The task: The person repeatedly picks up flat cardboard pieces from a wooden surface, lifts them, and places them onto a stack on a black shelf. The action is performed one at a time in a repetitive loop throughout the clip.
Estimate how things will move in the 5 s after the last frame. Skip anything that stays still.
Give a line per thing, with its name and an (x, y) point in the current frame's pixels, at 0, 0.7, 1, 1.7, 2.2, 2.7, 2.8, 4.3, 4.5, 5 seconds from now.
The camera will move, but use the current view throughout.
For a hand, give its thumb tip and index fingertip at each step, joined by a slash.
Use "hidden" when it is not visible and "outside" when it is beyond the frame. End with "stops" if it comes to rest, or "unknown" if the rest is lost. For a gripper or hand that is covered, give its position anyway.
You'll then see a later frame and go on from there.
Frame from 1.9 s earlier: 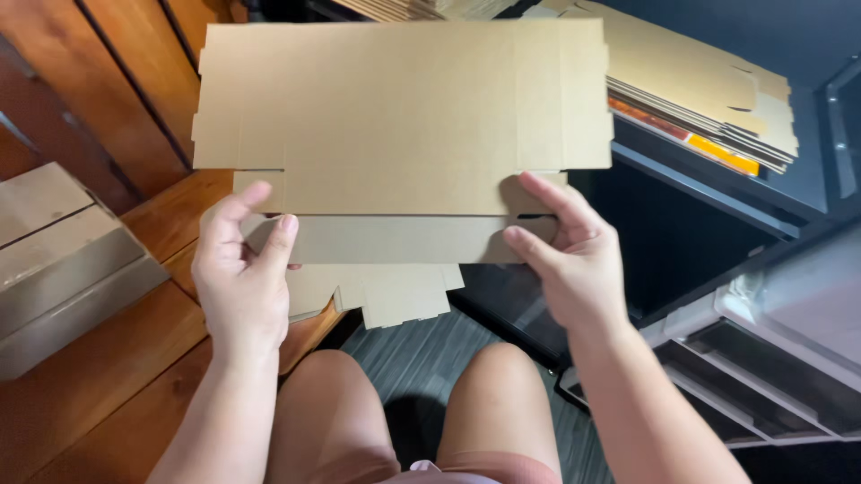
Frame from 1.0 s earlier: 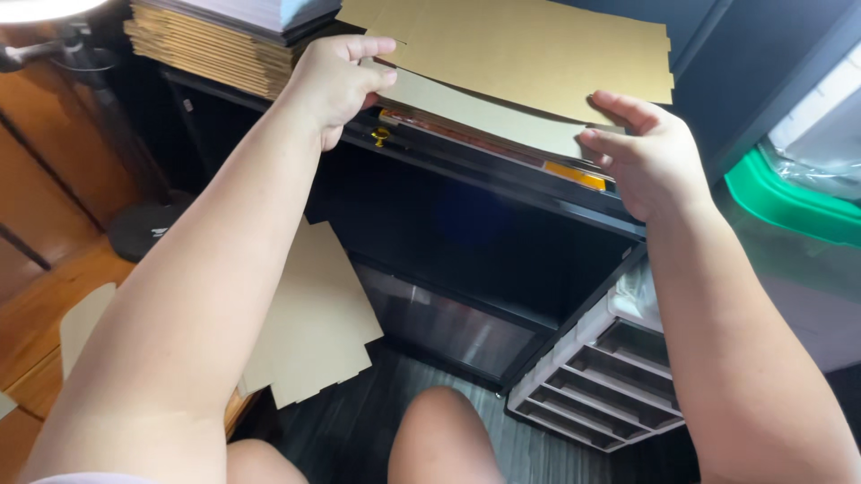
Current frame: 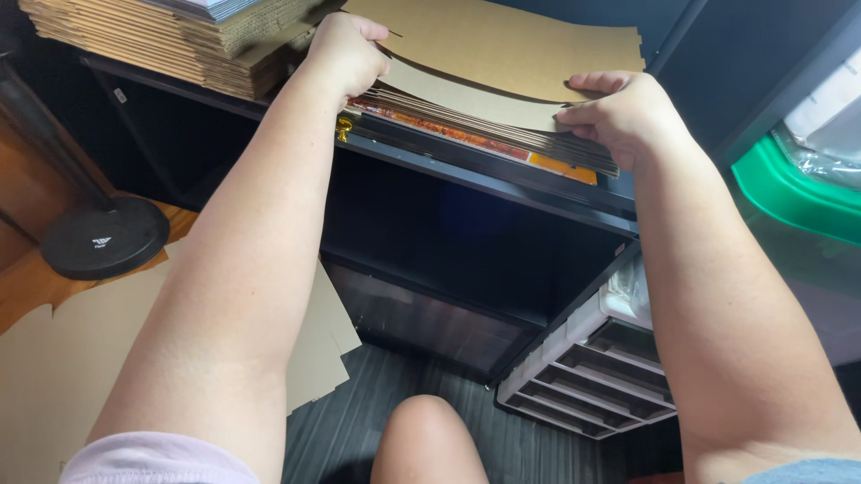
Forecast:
flat cardboard box blank: (495, 56) (481, 76) (482, 76) (473, 109) stops
flat cardboard box blank: (303, 343) (303, 343) (303, 343) (303, 343) (303, 343) (163, 351) stops
left hand: (381, 71)/(386, 31) (389, 84)/(379, 51) (391, 78)/(359, 46) (176, 334)/(135, 315) outside (79, 476)/(1, 481) (76, 474)/(3, 480) (39, 479)/outside (37, 481)/outside (41, 483)/outside
right hand: (557, 116)/(566, 83) (556, 132)/(578, 100) (555, 134)/(594, 95) (396, 248)/(398, 238) (350, 327)/(357, 312) (349, 332)/(360, 315) (347, 335)/(358, 317) (351, 333)/(357, 317) (348, 332)/(356, 315) (330, 350)/(358, 308)

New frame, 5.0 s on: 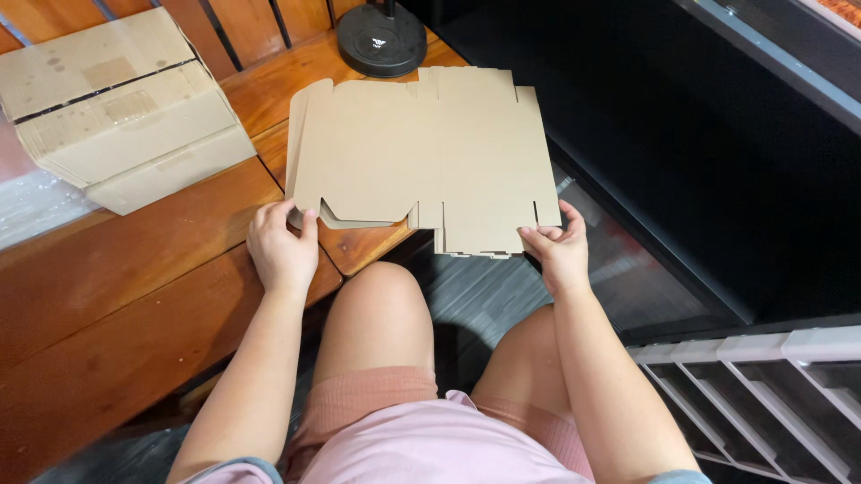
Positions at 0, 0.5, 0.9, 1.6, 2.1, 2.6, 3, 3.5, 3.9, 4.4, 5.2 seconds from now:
flat cardboard box blank: (424, 155) (423, 152) (423, 146) (499, 128) (505, 156) (509, 157) (479, 113) (460, 99) (500, 98) outside outside
left hand: (310, 213)/(293, 204) (297, 206)/(289, 196) (284, 160)/(292, 155) (475, 184)/(473, 181) (455, 176)/(434, 176) (477, 171)/(459, 157) (480, 162)/(450, 140) (453, 142)/(426, 128) (378, 116)/(367, 98) (516, 31)/(499, 56) outside
right hand: (523, 228)/(561, 205) (520, 231)/(558, 204) (522, 232)/(559, 203) (522, 230)/(559, 203) (526, 231)/(555, 207) (532, 230)/(564, 197) (531, 215)/(540, 199) (513, 201)/(539, 190) (584, 206)/(618, 181) outside outside

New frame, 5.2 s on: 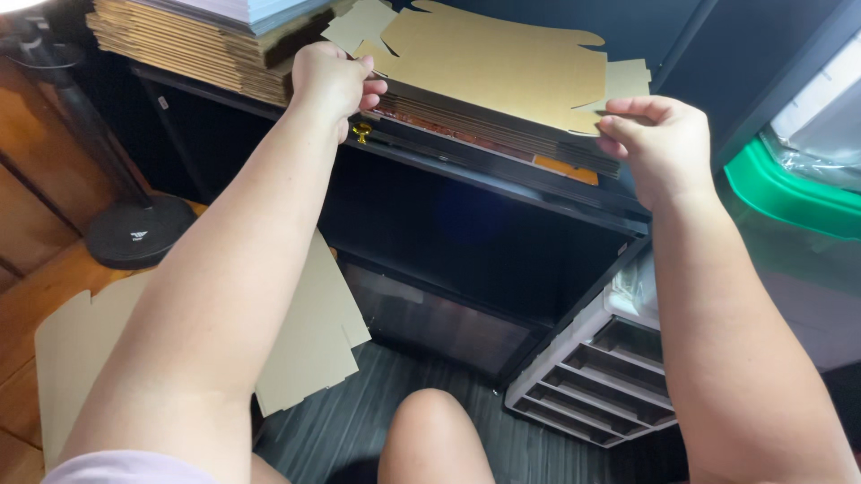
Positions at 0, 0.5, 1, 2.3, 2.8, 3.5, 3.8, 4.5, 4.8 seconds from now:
flat cardboard box blank: (487, 65) (488, 84) (482, 87) (493, 85) stops
flat cardboard box blank: (282, 329) (282, 329) (282, 329) (282, 329) (282, 329) (176, 337) stops
left hand: (366, 60)/(368, 71) (376, 79)/(370, 82) (376, 85)/(359, 104) (116, 379)/(105, 371) (89, 442)/(59, 438) (97, 441)/(43, 439) (95, 442)/(42, 440) (90, 443)/(48, 443) (82, 442)/(51, 440)
right hand: (601, 120)/(609, 109) (588, 127)/(598, 119) (586, 138)/(604, 134) (373, 283)/(375, 274) (367, 325)/(370, 313) (357, 335)/(365, 317) stops

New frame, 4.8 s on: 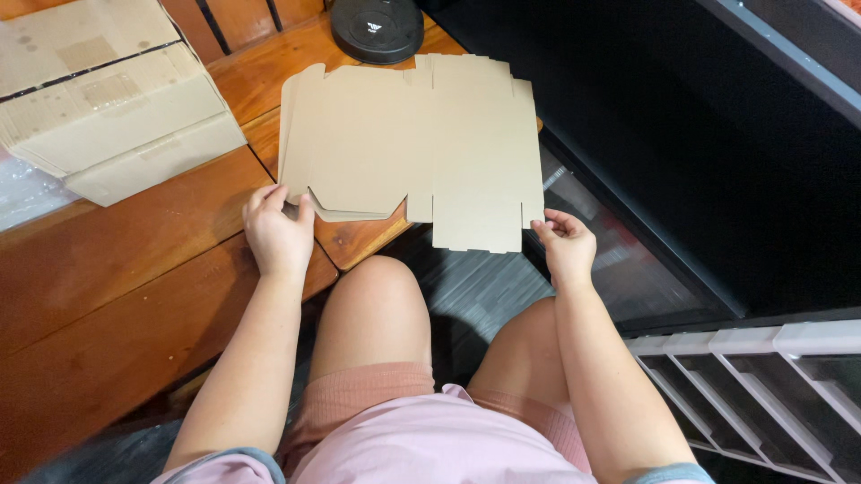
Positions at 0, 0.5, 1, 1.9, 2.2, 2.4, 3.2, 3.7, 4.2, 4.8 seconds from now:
flat cardboard box blank: (413, 145) (414, 145) (414, 144) (433, 137) (407, 138) (400, 132) (409, 133) (438, 159) (425, 92) (472, 82)
left hand: (303, 200)/(285, 187) (302, 193)/(282, 181) (298, 192)/(275, 147) (320, 188)/(302, 162) (321, 189)/(305, 165) (322, 189)/(306, 165) (318, 182)/(303, 162) (376, 131)/(360, 124) (384, 94)/(357, 116) (375, 98)/(344, 93)
right hand: (534, 224)/(546, 213) (535, 222)/(546, 212) (541, 215)/(553, 208) (573, 143)/(545, 121) (482, 144)/(469, 135) (462, 163)/(473, 151) (460, 183)/(465, 157) (531, 190)/(516, 168) (564, 181)/(557, 188) (524, 180)/(559, 136)

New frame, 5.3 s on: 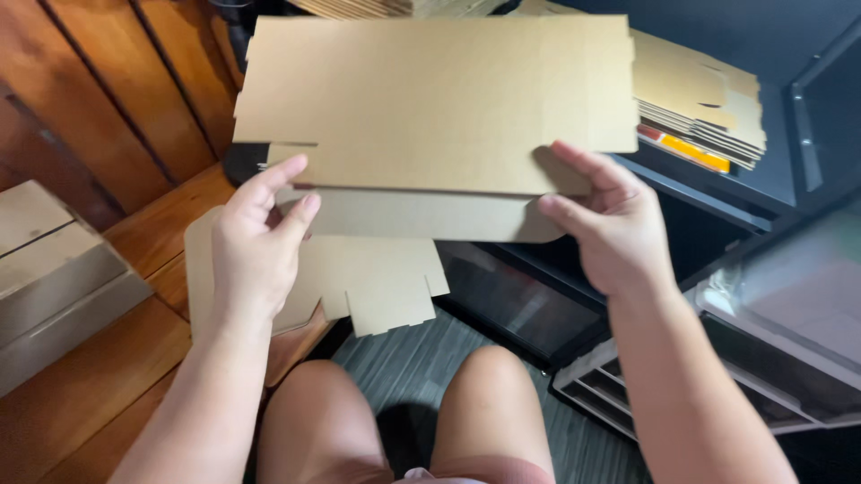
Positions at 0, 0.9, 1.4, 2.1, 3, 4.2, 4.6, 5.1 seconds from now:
flat cardboard box blank: (433, 121) (647, 27) (629, 54) stops
flat cardboard box blank: (343, 276) (343, 276) (343, 276) (343, 276) (343, 276) (343, 276) (319, 251) (318, 252)
left hand: (311, 200)/(293, 159) (541, 20)/outside (539, 44)/(543, 19) (543, 55)/(527, 41) (502, 40)/(490, 19) (227, 343)/(187, 327) (231, 333)/(188, 323) (225, 333)/(193, 326)
right hand: (535, 205)/(561, 138) (738, 82)/(744, 47) (707, 97)/(726, 71) (693, 113)/(729, 89) (702, 83)/(716, 74) (445, 283)/(451, 270) (437, 286)/(447, 273) (437, 285)/(447, 271)

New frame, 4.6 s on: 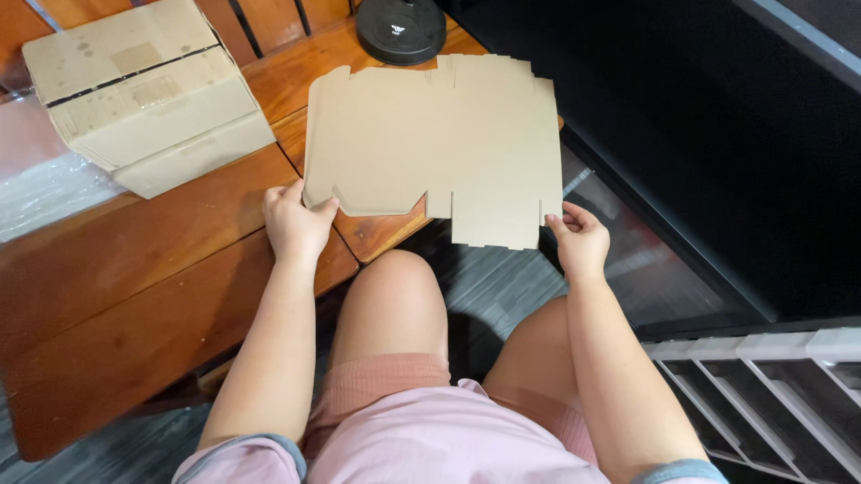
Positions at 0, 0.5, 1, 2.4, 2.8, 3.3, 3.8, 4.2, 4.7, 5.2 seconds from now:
flat cardboard box blank: (433, 144) (429, 143) (428, 144) (452, 130) (463, 124) (518, 119) (551, 136) (556, 132) (544, 124) (543, 73)
left hand: (335, 202)/(301, 182) (330, 202)/(305, 185) (327, 202)/(303, 183) (327, 172)/(315, 162) (336, 143)/(331, 131) (466, 125)/(495, 125) (464, 171)/(454, 166) (496, 149)/(482, 152) (491, 147)/(478, 132) (485, 118)/(461, 109)
right hand: (548, 218)/(564, 206) (548, 216)/(564, 204) (551, 217)/(564, 204) (541, 216)/(570, 195) (539, 222)/(569, 198) (543, 221)/(570, 196) (546, 218)/(576, 193) (550, 217)/(581, 191) (555, 211)/(580, 182) (512, 193)/(539, 183)

